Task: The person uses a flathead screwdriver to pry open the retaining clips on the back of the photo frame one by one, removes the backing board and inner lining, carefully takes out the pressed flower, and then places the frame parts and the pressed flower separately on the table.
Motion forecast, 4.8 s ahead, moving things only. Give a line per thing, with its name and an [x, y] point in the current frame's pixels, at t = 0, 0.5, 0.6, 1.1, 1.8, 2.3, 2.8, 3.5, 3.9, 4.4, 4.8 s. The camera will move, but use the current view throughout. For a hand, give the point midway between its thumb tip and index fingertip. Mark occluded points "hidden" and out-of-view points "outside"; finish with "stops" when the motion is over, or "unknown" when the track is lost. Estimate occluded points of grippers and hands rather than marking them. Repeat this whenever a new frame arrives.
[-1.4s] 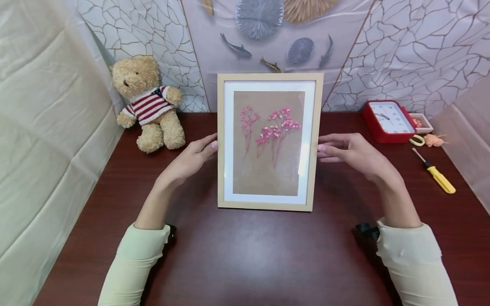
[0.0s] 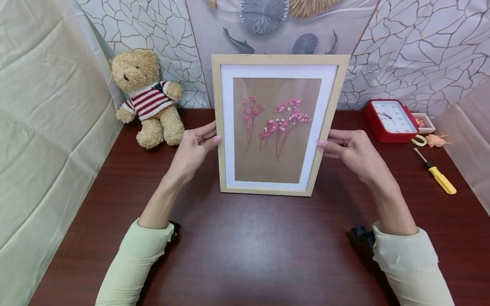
wooden photo frame: [273, 130] [275, 127] [276, 125] [278, 126] [283, 160] [278, 173] [271, 171] [266, 179] stops
left hand: [227, 130] [226, 129] [226, 128] [223, 126] [219, 137] [234, 156] [225, 153] [228, 157] [232, 158] [236, 155] [248, 147]
right hand: [320, 139] [323, 136] [325, 134] [328, 131] [345, 141] [335, 159] [322, 160] [311, 163] [309, 167] [316, 166] [431, 169]

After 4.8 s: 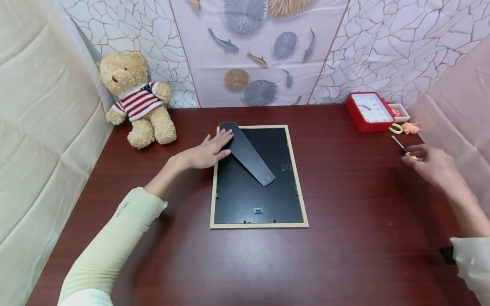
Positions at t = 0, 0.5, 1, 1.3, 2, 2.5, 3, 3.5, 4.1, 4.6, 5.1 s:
yellow-handled screwdriver: [410, 156] [412, 155] [414, 153] [397, 136] [278, 147] [243, 150] [239, 147] [240, 148] [235, 143] [230, 140] [222, 139]
left hand: [238, 143] [237, 147] [233, 146] [231, 151] stops

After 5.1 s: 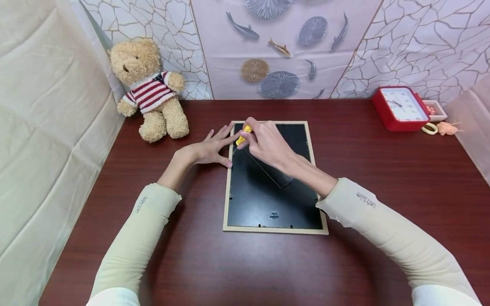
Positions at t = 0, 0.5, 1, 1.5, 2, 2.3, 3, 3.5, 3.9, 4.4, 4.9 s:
yellow-handled screwdriver: [241, 139] [233, 139] [233, 139] [266, 152] [293, 177] [284, 185] [263, 193] [259, 193] [258, 193] [252, 189] [249, 189]
left hand: [243, 148] [241, 149] [242, 149] [243, 146] [236, 174] [235, 185] stops
right hand: [246, 135] [240, 133] [239, 134] [278, 152] [308, 174] [300, 183] [280, 192] [276, 191] [273, 194] [263, 188] [258, 190]

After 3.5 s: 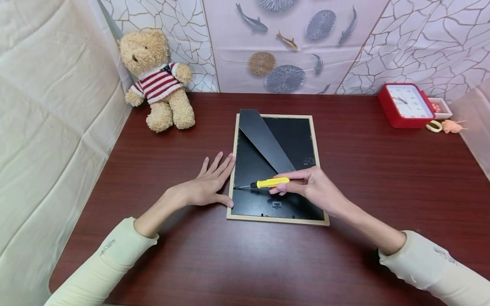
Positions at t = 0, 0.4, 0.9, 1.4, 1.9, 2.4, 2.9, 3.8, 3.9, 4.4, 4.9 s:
yellow-handled screwdriver: [263, 184] [263, 185] [257, 180] [254, 180] [246, 180] [240, 179] [233, 178] [312, 145] [327, 132] [338, 133] [345, 136]
right hand: [280, 183] [277, 186] [267, 180] [263, 181] [254, 180] [250, 179] [244, 176] [319, 127] [335, 115] [316, 117] [321, 124]

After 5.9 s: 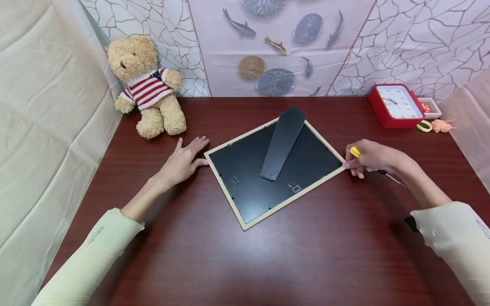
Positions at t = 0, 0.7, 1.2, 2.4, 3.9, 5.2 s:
yellow-handled screwdriver: [376, 167] [380, 184] [381, 195] [309, 152] [250, 141] [239, 137]
left hand: [215, 152] [223, 161] [227, 151] [234, 147] stops
right hand: [348, 166] [352, 188] [354, 202] [300, 135] [258, 140] [244, 134]

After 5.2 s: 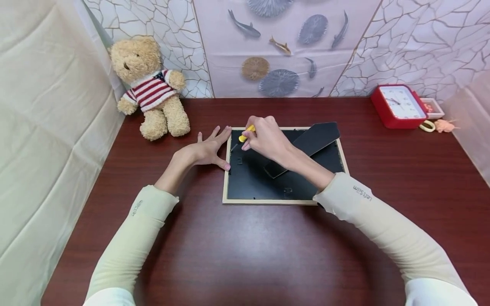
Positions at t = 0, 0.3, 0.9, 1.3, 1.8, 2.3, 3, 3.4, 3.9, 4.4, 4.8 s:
yellow-handled screwdriver: [244, 138] [234, 139] [233, 137] [239, 137] [228, 138] [228, 134] [271, 163] [261, 167] [257, 167] [253, 163] [249, 162]
left hand: [236, 148] [236, 147] [236, 147] [236, 147] [237, 146] [237, 147] [234, 172] stops
right hand: [249, 135] [243, 137] [240, 134] [243, 134] [236, 133] [234, 126] [278, 164] [272, 166] [268, 166] [262, 163] [258, 160]

